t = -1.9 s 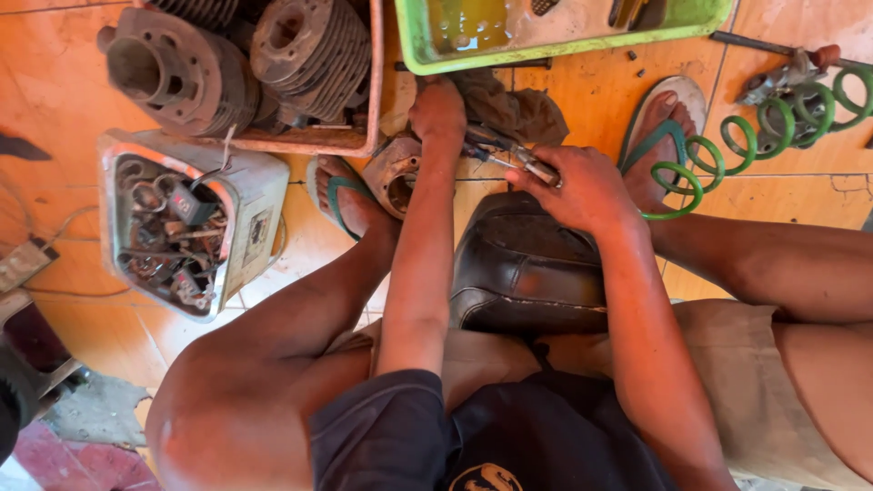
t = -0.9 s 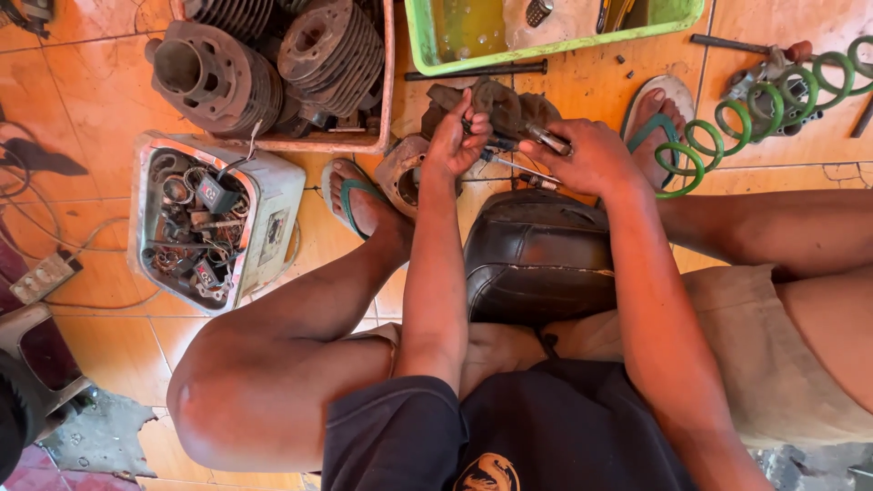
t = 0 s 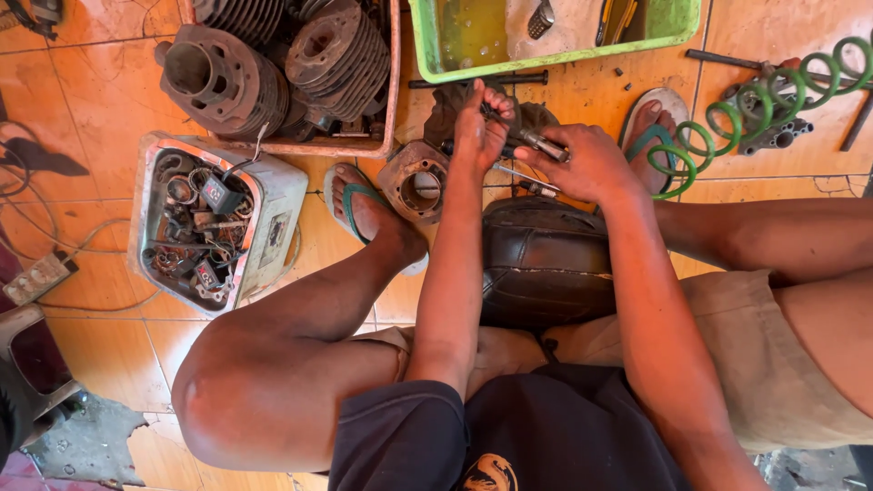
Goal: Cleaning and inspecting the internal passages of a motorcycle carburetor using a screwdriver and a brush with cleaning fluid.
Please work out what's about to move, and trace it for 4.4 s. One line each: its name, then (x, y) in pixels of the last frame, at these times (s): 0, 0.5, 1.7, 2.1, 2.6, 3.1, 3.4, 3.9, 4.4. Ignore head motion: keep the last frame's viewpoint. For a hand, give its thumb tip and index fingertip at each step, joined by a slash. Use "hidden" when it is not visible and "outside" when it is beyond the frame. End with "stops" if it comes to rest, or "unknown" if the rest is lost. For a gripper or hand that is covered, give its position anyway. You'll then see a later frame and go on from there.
metal air blow gun with green coiled hose: (546, 146) (554, 145) (623, 118) (687, 84) (704, 67) (687, 62) (653, 69) (593, 94) (521, 81)
dirty brown rag: (516, 117) (516, 117) (516, 117) (516, 117) (516, 117) (516, 117) (516, 117) (516, 117) (491, 93)
left hand: (473, 80)/(483, 98) (472, 92)/(484, 106) (561, 67)/(563, 89) (640, 39)/(641, 63) (685, 41)/(686, 44) (678, 41)/(679, 27) (639, 52)/(638, 60) (564, 61)/(571, 65) (491, 125)/(483, 104)
right hand: (520, 156)/(549, 140) (526, 155)/(557, 151) (597, 125)/(613, 132) (658, 78)/(674, 92) (684, 58)/(704, 76) (669, 58)/(691, 62) (634, 72)/(648, 75) (579, 108)/(589, 105) (508, 97)/(522, 84)

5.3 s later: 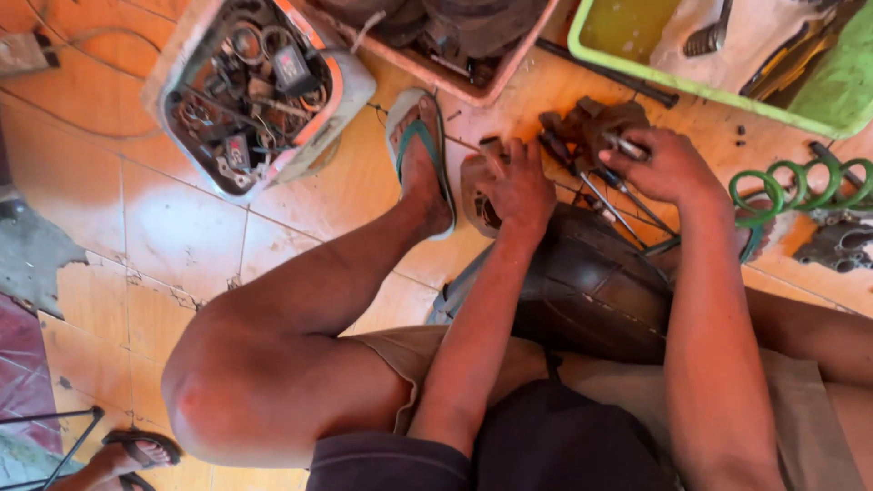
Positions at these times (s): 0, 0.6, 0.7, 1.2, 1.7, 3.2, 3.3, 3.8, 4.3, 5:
metal air blow gun with green coiled hose: (628, 147) (641, 146) (649, 144) (772, 186) (837, 202) (624, 113) (630, 127) (686, 144) (763, 168) (780, 167)
small metal carburetor part: hidden hidden hidden hidden hidden hidden hidden (608, 74) (575, 125) hidden
dirty brown rag: (595, 130) (595, 130) (595, 130) (595, 130) (595, 130) (595, 130) (595, 130) (595, 130) (595, 130) (656, 157)
left hand: (538, 177)/(528, 144) (450, 116)/(447, 113) (460, 123)/(457, 125) (612, 141)/(599, 138) (795, 178)/(792, 171) (599, 34)/(603, 34) (591, 43)/(591, 41) (597, 76)/(603, 75) (596, 117)/(595, 113) (627, 167)/(628, 124)
right hand: (611, 160)/(623, 153) (615, 152)/(630, 153) (623, 151)/(639, 155) (748, 183)/(760, 191) (815, 199)/(824, 213) (607, 119)/(620, 109) (615, 135)/(632, 121) (659, 153)/(665, 158) (729, 167)/(731, 180) (752, 169)/(749, 182)

